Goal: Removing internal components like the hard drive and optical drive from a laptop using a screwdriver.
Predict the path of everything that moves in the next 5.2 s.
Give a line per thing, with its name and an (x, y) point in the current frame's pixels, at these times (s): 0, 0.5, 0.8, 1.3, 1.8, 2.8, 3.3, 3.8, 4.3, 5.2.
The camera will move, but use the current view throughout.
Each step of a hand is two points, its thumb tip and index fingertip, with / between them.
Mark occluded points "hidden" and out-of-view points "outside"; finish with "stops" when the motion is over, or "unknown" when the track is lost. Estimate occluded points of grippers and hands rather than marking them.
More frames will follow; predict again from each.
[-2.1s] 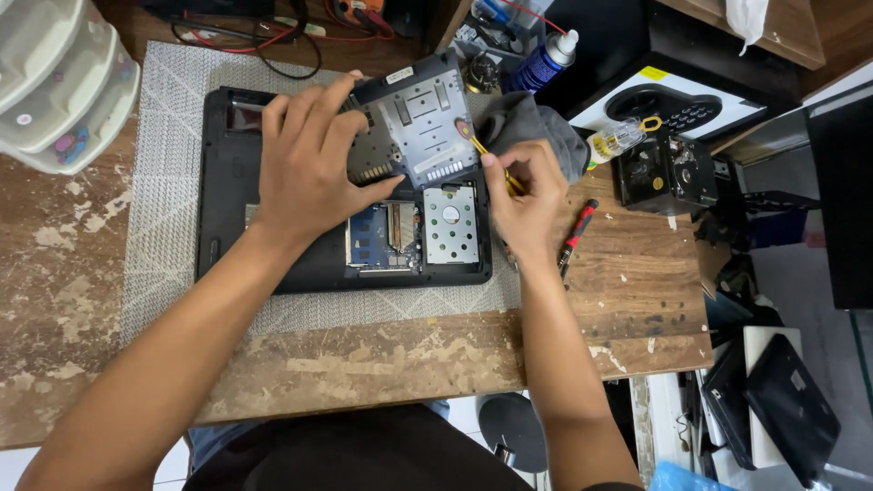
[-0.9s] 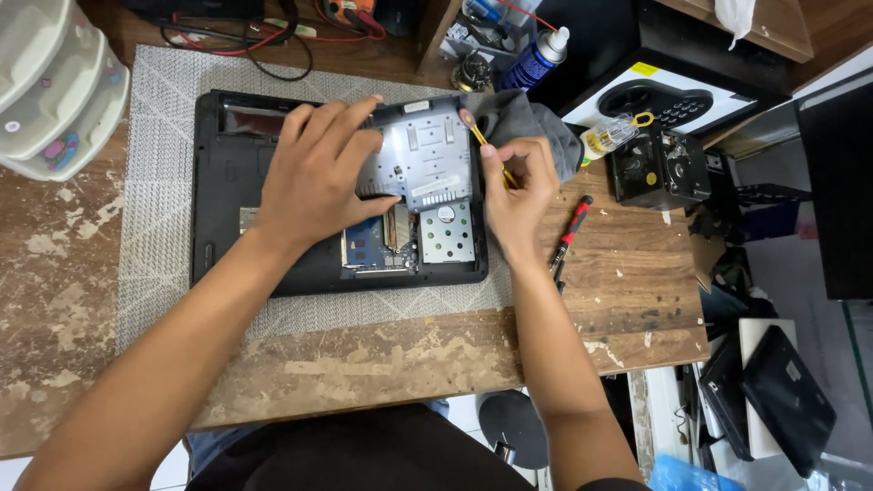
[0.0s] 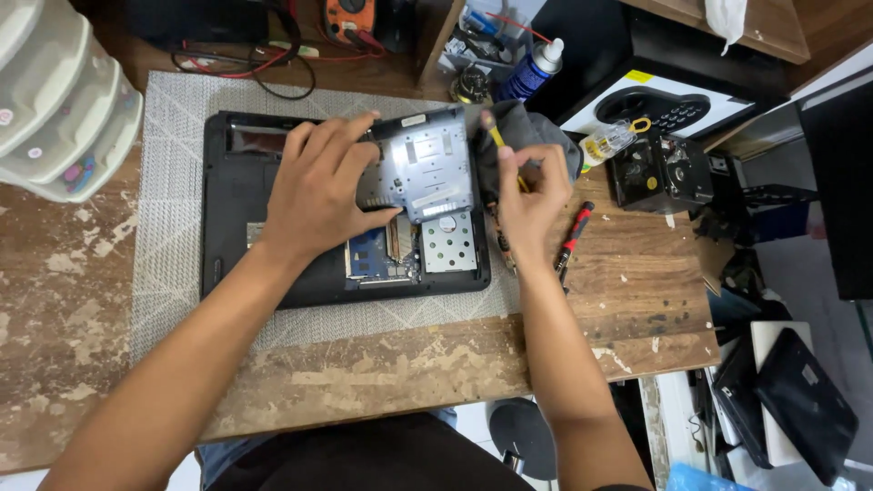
laptop access cover with metal lining: (411, 166) (400, 160) (402, 163) (405, 179) (396, 154) (389, 135) (385, 127) stops
small yellow-handled brush: (507, 155) (478, 176) (473, 178) (473, 170) (472, 177) (446, 200) (456, 195) (452, 193) (461, 191) (473, 178)
left hand: (390, 205)/(375, 162) (391, 193)/(365, 156) (388, 203)/(366, 156) (388, 219)/(380, 170) (384, 196)/(358, 152) (399, 178)/(348, 138) (392, 174)/(341, 137) (387, 171)/(333, 133) stops
right hand: (508, 145)/(513, 161) (467, 167)/(482, 177) (462, 170)/(478, 179) (463, 161)/(478, 171) (459, 171)/(477, 180) (432, 199)/(454, 204) (446, 192)/(461, 200) (442, 187)/(457, 196) (452, 184)/(465, 194) (468, 170)/(482, 185)

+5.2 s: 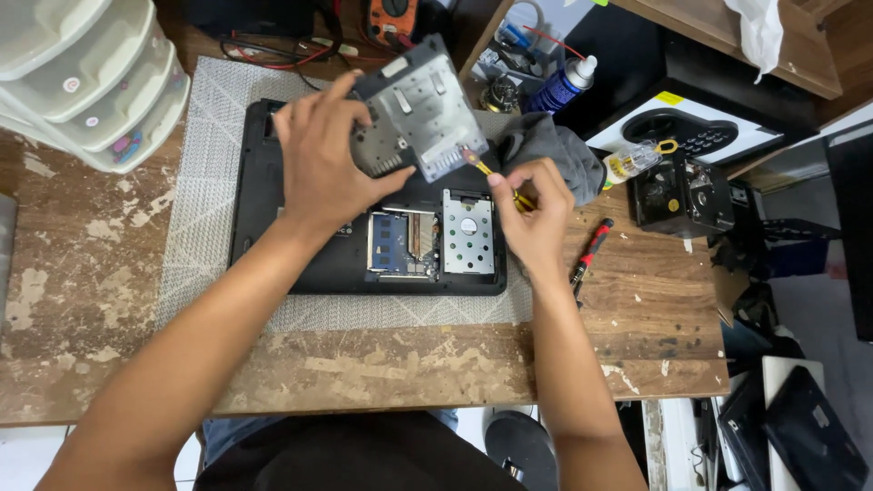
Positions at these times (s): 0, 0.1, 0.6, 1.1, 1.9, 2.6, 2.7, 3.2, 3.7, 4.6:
laptop access cover with metal lining: (413, 120) (418, 126) (420, 125) (422, 122) (432, 133) (443, 179) (443, 183) (437, 170) (449, 187) (434, 183)
small yellow-handled brush: (499, 181) (502, 181) (507, 176) (523, 169) (537, 184) (530, 188) (530, 184) (538, 180) (526, 184) (527, 169)
left hand: (413, 168)/(367, 124) (422, 174)/(376, 131) (421, 172)/(377, 135) (422, 170)/(370, 134) (434, 186)/(379, 138) (430, 230)/(402, 168) (429, 231)/(403, 168) (428, 212)/(403, 159) (428, 230)/(406, 166) (420, 222)/(410, 161)
right hand: (496, 173)/(508, 189) (498, 172)/(508, 186) (506, 166)/(515, 185) (522, 160)/(528, 179) (538, 174)/(539, 187) (534, 176)/(535, 190) (532, 173)/(534, 188) (546, 166)/(541, 177) (537, 169)/(533, 184) (533, 158)/(537, 171)

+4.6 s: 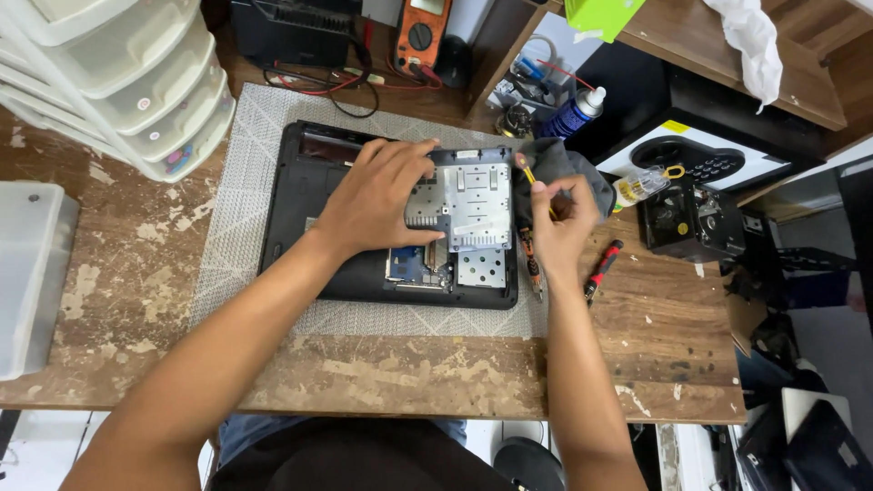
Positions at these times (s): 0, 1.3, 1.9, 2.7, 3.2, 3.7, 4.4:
laptop access cover with metal lining: (452, 199) (444, 221) (445, 234) stops
small yellow-handled brush: (539, 190) (516, 197) (498, 209) (498, 208) (486, 213) (493, 210) (508, 197)
left hand: (437, 236)/(430, 179) (422, 257)/(428, 199) (423, 265)/(432, 208) (424, 268)/(433, 205) (424, 273)/(440, 190) (420, 275)/(423, 197) (420, 272)/(425, 192)
right hand: (544, 179)/(548, 192) (512, 192)/(533, 205) (488, 204)/(510, 214) (489, 205)/(508, 212) (479, 205)/(496, 212) (488, 203)/(504, 210) (501, 194)/(517, 199)

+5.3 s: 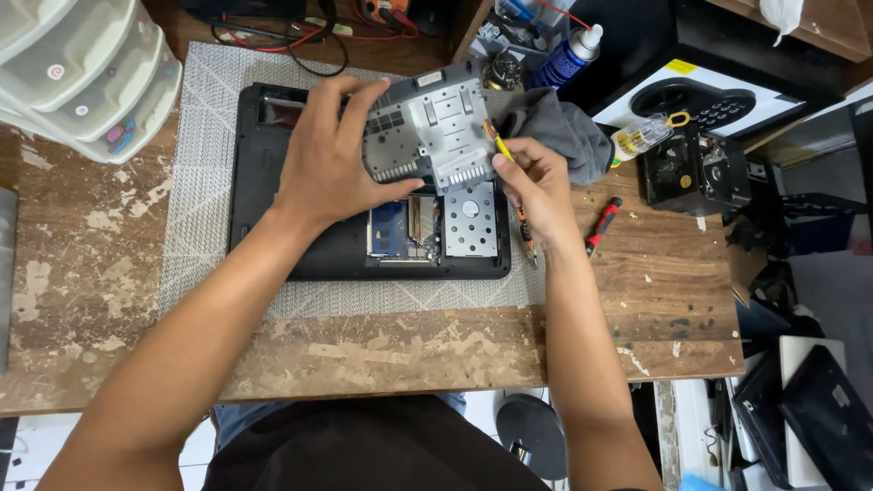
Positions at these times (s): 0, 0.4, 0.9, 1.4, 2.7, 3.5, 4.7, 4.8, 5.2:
laptop access cover with metal lining: (424, 131) (425, 126) (430, 126) (444, 136) (400, 116) (409, 125) (404, 116) (403, 118) (393, 112)
small yellow-handled brush: (507, 155) (500, 162) (510, 161) (552, 149) (470, 163) (475, 159) (499, 154) (481, 165) (488, 165)
left hand: (421, 179)/(383, 83) (425, 174)/(379, 84) (425, 176)/(385, 83) (402, 151)/(396, 105) (365, 134)/(344, 90) (372, 134)/(366, 91) (359, 126)/(344, 82) (362, 130)/(343, 88) (354, 123)/(332, 84)
right hand: (496, 158)/(491, 154) (479, 173)/(485, 158) (483, 168)/(496, 162) (512, 147)/(522, 128) (468, 163)/(465, 162) (473, 156)/(471, 156) (495, 150)/(492, 151) (477, 162)/(476, 161) (486, 160)/(482, 160)

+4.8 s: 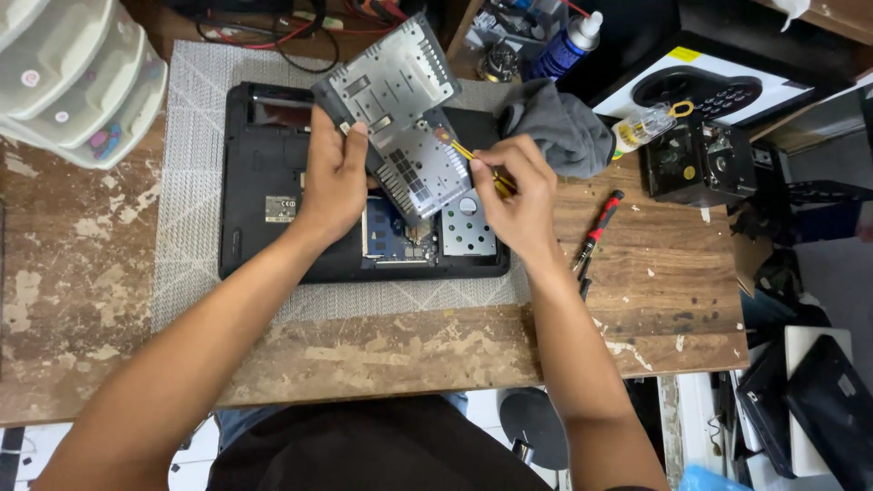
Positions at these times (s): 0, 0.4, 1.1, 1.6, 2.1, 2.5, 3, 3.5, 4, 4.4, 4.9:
laptop access cover with metal lining: (397, 116) (387, 109) (375, 101) (367, 97) (358, 93) (357, 88) (361, 89) (361, 87) (350, 86) (349, 86) (359, 88)
small yellow-handled brush: (479, 162) (485, 162) (495, 155) (479, 163) (484, 157) (469, 167) (475, 162) (462, 173) (454, 179) (455, 180) (444, 183)
left hand: (355, 129)/(335, 86) (346, 123)/(323, 81) (335, 118)/(300, 85) (329, 114)/(281, 93) (321, 110)/(269, 91) (320, 109)/(269, 95) (322, 111)/(279, 97) (319, 110)/(282, 93) (308, 106)/(268, 90) (312, 105)/(268, 89) (319, 113)/(279, 85)
right hand: (475, 159)/(473, 159) (484, 158)/(480, 158) (493, 149)/(490, 150) (477, 160)/(474, 161) (482, 153)/(479, 154) (467, 164)/(465, 164) (473, 159)/(471, 158) (461, 170)/(456, 169) (452, 177)/(451, 180) (452, 179)/(450, 181) (445, 180)/(440, 183)

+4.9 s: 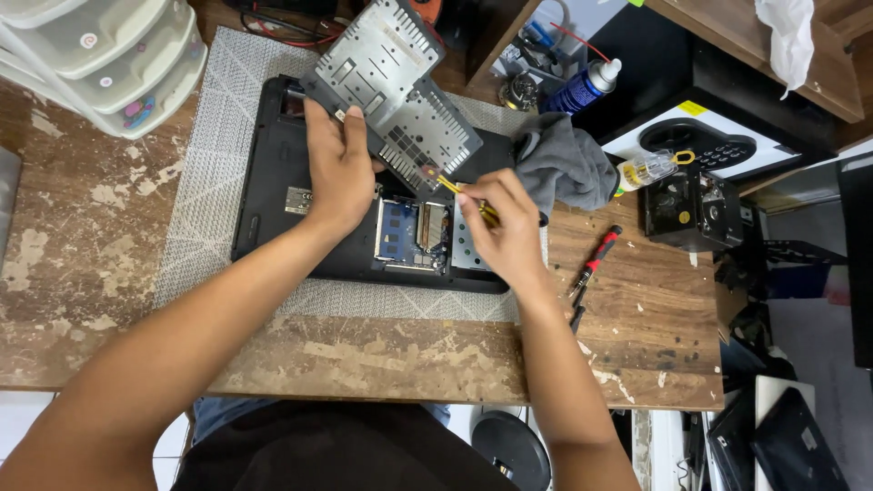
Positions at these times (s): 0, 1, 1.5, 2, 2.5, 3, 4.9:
laptop access cover with metal lining: (391, 95) (407, 104) (416, 108) (422, 106) (387, 110) (397, 128) (657, 266)
small yellow-handled brush: (462, 195) (436, 211) (446, 200) (436, 208) (511, 170) (528, 183) (524, 216)
left hand: (350, 114)/(315, 82) (361, 114)/(339, 77) (377, 125)/(362, 81) (377, 129)/(367, 86) (344, 100)/(296, 79) (356, 120)/(327, 76) unknown
right hand: (464, 193)/(459, 195) (434, 209)/(431, 210) (448, 198)/(444, 198) (438, 204)/(433, 201) (512, 176)/(519, 176) (524, 191)/(534, 188) (663, 304)/(656, 294)

